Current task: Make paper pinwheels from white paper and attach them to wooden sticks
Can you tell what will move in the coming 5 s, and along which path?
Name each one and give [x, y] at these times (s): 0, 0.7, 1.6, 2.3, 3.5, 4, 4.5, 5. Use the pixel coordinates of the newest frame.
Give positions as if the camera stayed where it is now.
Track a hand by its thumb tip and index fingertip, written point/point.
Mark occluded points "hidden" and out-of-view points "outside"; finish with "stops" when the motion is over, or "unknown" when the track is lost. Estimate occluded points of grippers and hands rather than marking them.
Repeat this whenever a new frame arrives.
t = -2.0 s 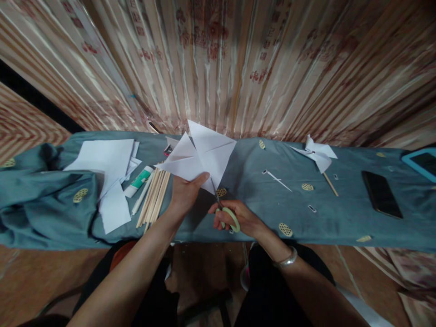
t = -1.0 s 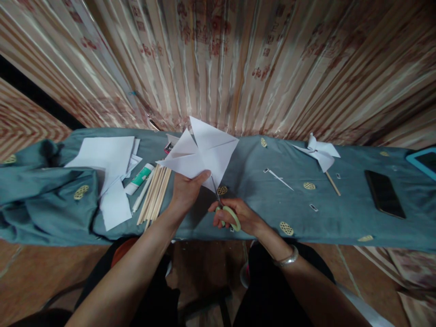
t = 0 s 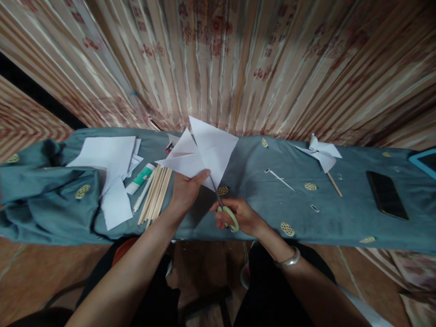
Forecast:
square white paper with diagonal cuts: [202, 153] [201, 154] [201, 152] [206, 154] [209, 156] [211, 157] [213, 159] [215, 161]
left hand: [210, 170]/[201, 161] [206, 167]/[203, 165] [205, 168]/[200, 161] [209, 170]/[205, 162] [213, 174]/[210, 169] [214, 175]/[211, 170] [217, 178]/[212, 173] [218, 179]/[214, 175]
right hand: [211, 219]/[212, 214] [211, 219]/[212, 214] [210, 219]/[213, 214] [211, 215]/[213, 212] [211, 213]/[213, 206] [210, 211]/[214, 197] [211, 209]/[213, 195] [212, 208]/[217, 198]

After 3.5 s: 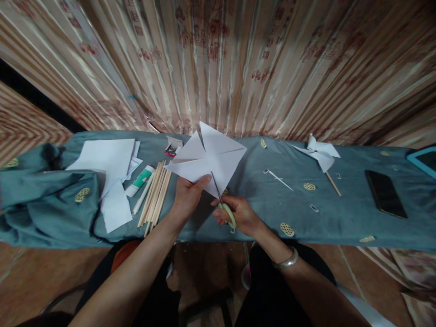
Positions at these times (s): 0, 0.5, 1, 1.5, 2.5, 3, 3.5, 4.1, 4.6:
square white paper with diagonal cuts: [208, 158] [210, 158] [212, 161] [213, 162] [214, 165] [207, 170] [214, 178] [222, 185] [222, 185]
green-handled scissors: [223, 203] [223, 202] [225, 202] [226, 203] [228, 208] [261, 217] [282, 197] [280, 195] [279, 193]
left hand: [212, 176]/[208, 171] [213, 177]/[210, 172] [216, 179]/[211, 175] [217, 181]/[212, 177] [219, 185]/[215, 180] [214, 186]/[208, 177] unknown
right hand: [210, 214]/[212, 208] [210, 212]/[213, 198] [211, 211]/[212, 196] [211, 210]/[216, 200] [213, 212]/[216, 200] [249, 226]/[255, 211] [281, 200]/[286, 189] [267, 185]/[267, 179] [230, 182]/[232, 168]

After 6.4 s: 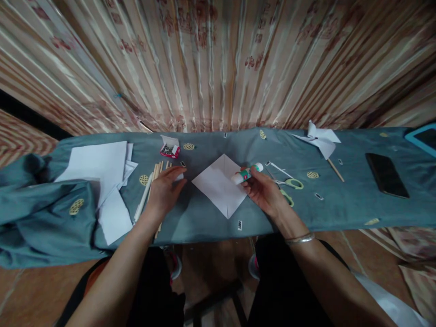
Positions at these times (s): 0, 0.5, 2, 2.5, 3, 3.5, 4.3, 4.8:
green and white glue stick: [247, 174] [246, 164] [236, 170] [233, 169] [229, 169] [226, 171] [232, 178] [235, 173]
left hand: [186, 181]/[188, 172] [213, 191]/[220, 182] [230, 211]/[230, 190] stops
right hand: [248, 167]/[242, 171] [245, 161]/[243, 166] [229, 175]/[232, 175] [225, 175]/[230, 174] [221, 176]/[225, 176] [220, 180]/[223, 179] [228, 185]/[225, 179] [229, 181]/[229, 175]

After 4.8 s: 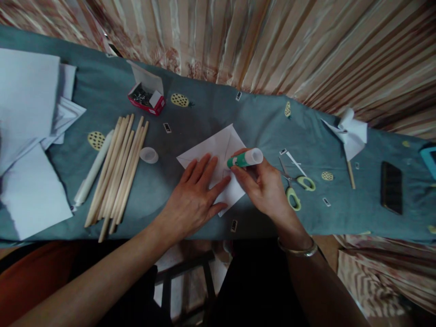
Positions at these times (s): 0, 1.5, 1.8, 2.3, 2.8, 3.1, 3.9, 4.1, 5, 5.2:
green and white glue stick: [244, 159] [238, 161] [243, 159] [241, 156] [243, 155] [275, 147] [265, 162] [251, 171] [225, 180] [224, 185]
white glue stick cap: [149, 155] [149, 155] [149, 155] [149, 155] [149, 155] [149, 155] [145, 156] [159, 163] [190, 186] [192, 193]
left hand: [224, 205]/[230, 178] [226, 205]/[230, 178] [225, 205]/[231, 178] [226, 206]/[231, 179] [226, 205]/[230, 179] [226, 206]/[231, 179] [152, 159]/[151, 145] [164, 168]/[169, 153] [192, 190]/[194, 175] [193, 196]/[197, 182]
right hand: [234, 169]/[235, 160] [229, 172]/[229, 166] [233, 171]/[233, 165] [230, 165]/[232, 159] [232, 162]/[232, 157] [281, 143]/[259, 148] [275, 159]/[270, 157] [263, 173]/[255, 165] [234, 187]/[231, 173] [230, 191]/[227, 178]

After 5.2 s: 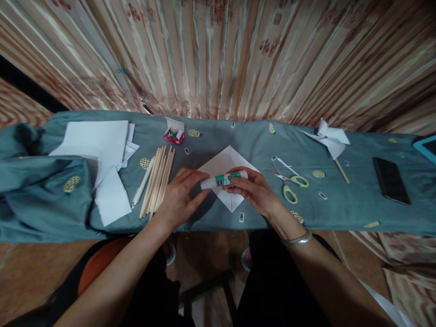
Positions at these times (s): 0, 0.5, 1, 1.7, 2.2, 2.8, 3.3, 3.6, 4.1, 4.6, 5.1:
green and white glue stick: [228, 179] [184, 170] [144, 163] stops
white glue stick cap: [208, 183] [166, 181] [150, 179] [131, 176] stops
left hand: [209, 188]/[210, 179] [174, 181]/[172, 173] [165, 180]/[154, 159] [222, 197]/[227, 192] [225, 186]/[226, 187] stops
right hand: [231, 180]/[229, 174] [225, 183]/[226, 168] [247, 192]/[237, 186] [250, 194]/[237, 189] [237, 190]/[232, 187] [237, 189]/[232, 185] [238, 188]/[231, 181] [238, 187]/[228, 178] [235, 187]/[225, 177] [233, 188]/[225, 178] [235, 184]/[224, 178]

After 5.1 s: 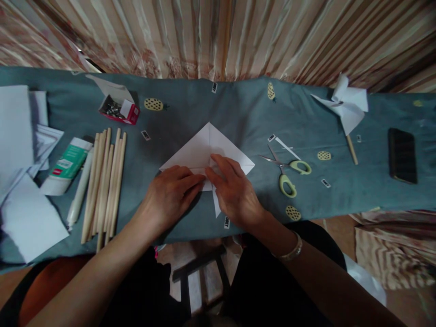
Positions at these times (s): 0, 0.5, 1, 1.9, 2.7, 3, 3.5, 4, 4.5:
square white paper with diagonal cuts: [208, 163] [207, 167] [200, 166] [193, 165] [192, 163] [192, 163] [192, 163] [191, 161] [191, 159]
left hand: [203, 184]/[205, 181] [186, 181]/[198, 177] [195, 207]/[199, 196] [191, 206]/[201, 190] [190, 204]/[199, 193] [191, 203]/[200, 193] stops
right hand: [217, 181]/[203, 173] [238, 170]/[234, 153] [230, 193]/[212, 185] [204, 180]/[200, 181] [201, 178]/[198, 180] [202, 179]/[196, 181] [203, 179]/[197, 182] [203, 183]/[184, 177] [200, 181]/[186, 179]

